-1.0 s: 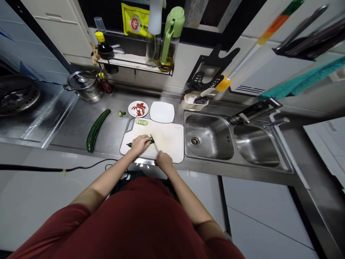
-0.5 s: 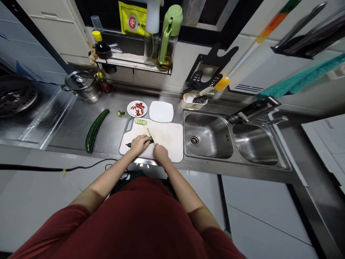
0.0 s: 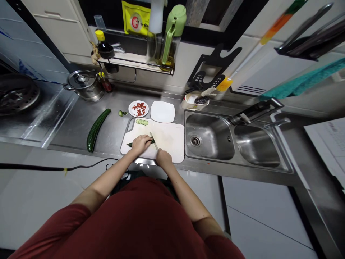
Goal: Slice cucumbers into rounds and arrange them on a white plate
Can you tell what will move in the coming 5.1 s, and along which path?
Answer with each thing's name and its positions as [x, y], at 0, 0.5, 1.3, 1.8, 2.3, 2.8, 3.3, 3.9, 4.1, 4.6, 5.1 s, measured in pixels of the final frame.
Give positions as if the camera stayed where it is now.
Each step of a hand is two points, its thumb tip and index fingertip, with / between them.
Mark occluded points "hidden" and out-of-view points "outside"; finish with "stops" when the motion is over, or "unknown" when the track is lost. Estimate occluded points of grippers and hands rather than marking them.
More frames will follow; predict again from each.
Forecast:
kitchen knife: [155, 143] [154, 141] [156, 145] [157, 148] [161, 145] [162, 144] [163, 145] [166, 145] [166, 142] stops
cucumber slice: hidden hidden hidden hidden hidden [161, 138] [160, 137] [161, 137] [151, 127] [148, 123] [148, 123]
left hand: [151, 142]/[152, 140] [151, 141]/[152, 139] [151, 141]/[152, 140] [151, 141]/[152, 139] [150, 137]/[151, 136] [148, 133]/[149, 134] [156, 133]/[156, 129] [161, 136]/[161, 135] [150, 126]/[150, 125] [147, 123]/[146, 121] [146, 127]/[146, 126]
right hand: [160, 154]/[159, 153] [159, 151]/[158, 151] [161, 155]/[160, 155] [162, 159]/[161, 158] [164, 156]/[166, 156] [164, 154]/[168, 147] [165, 153]/[169, 146] [168, 154]/[171, 146] [170, 153]/[173, 147] stops

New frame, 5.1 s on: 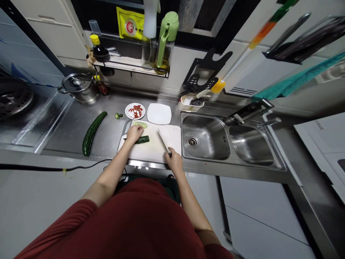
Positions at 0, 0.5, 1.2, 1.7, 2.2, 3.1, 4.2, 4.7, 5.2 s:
kitchen knife: [164, 142] [163, 141] [161, 142] [155, 143] [153, 142] [153, 143] [153, 146] [151, 144] [150, 142]
left hand: [143, 129]/[143, 128] [145, 135]/[144, 135] [146, 142]/[145, 138] [146, 142]/[147, 140] [147, 144]/[149, 141] stops
right hand: [167, 152]/[168, 148] [165, 150]/[165, 149] [164, 151]/[164, 150] [159, 152]/[159, 151] [157, 152]/[158, 152] [157, 153]/[157, 154] [158, 157]/[157, 157] [156, 153]/[156, 154] [155, 151]/[154, 151]

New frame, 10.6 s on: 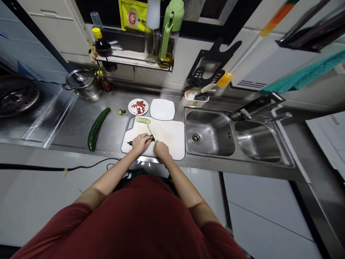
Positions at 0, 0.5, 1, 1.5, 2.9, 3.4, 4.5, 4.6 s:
kitchen knife: [152, 137] [156, 145] [153, 138] [155, 142] [159, 143] [160, 142] [164, 145] [165, 145]
left hand: [151, 140]/[152, 138] [151, 140]/[152, 138] [151, 140]/[152, 138] [151, 140]/[152, 138] [148, 135]/[149, 132] [144, 131]/[145, 131] [159, 136]/[160, 134] [157, 133]/[158, 132]
right hand: [157, 145]/[156, 145] [161, 154]/[160, 154] [157, 146]/[157, 146] [160, 151]/[159, 152] [164, 153]/[164, 154] [166, 150]/[165, 149] [170, 152]/[172, 144] [171, 152]/[173, 145]

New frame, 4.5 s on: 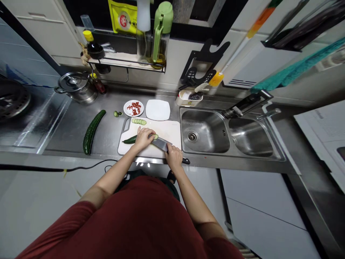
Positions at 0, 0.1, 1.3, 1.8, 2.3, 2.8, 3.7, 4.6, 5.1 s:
kitchen knife: [161, 145] [161, 145] [163, 142] [163, 140] [164, 140] [163, 139] [156, 141] [152, 140] [152, 140]
cucumber slice: [156, 137] [155, 134] [146, 122] stops
left hand: [155, 136]/[156, 135] [153, 133]/[154, 132] [145, 122]/[144, 122] [146, 128]/[145, 127] [142, 131]/[142, 131] [143, 132]/[143, 133] [147, 138]/[147, 136] [148, 139]/[148, 139] [148, 139]/[148, 139]
right hand: [167, 152]/[168, 144] [167, 152]/[169, 144] [170, 151]/[171, 145] [170, 148]/[171, 144] [170, 148]/[171, 144] [168, 146]/[170, 143] [160, 147]/[161, 148] [156, 148]/[157, 148] [156, 149]/[157, 148]

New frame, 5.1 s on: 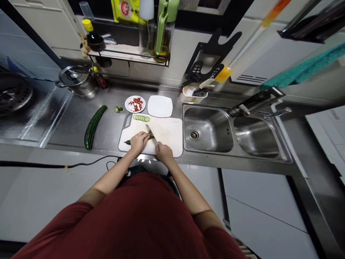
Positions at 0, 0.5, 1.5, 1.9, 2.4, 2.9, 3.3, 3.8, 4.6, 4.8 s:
right hand: [157, 146]/[158, 146] [160, 152]/[160, 152] [154, 141]/[153, 141] [156, 146]/[156, 146] [153, 140]/[152, 140] [158, 149]/[157, 149] [155, 144]/[155, 144] [154, 141]/[153, 142] [158, 150]/[157, 150] [155, 145]/[154, 145]

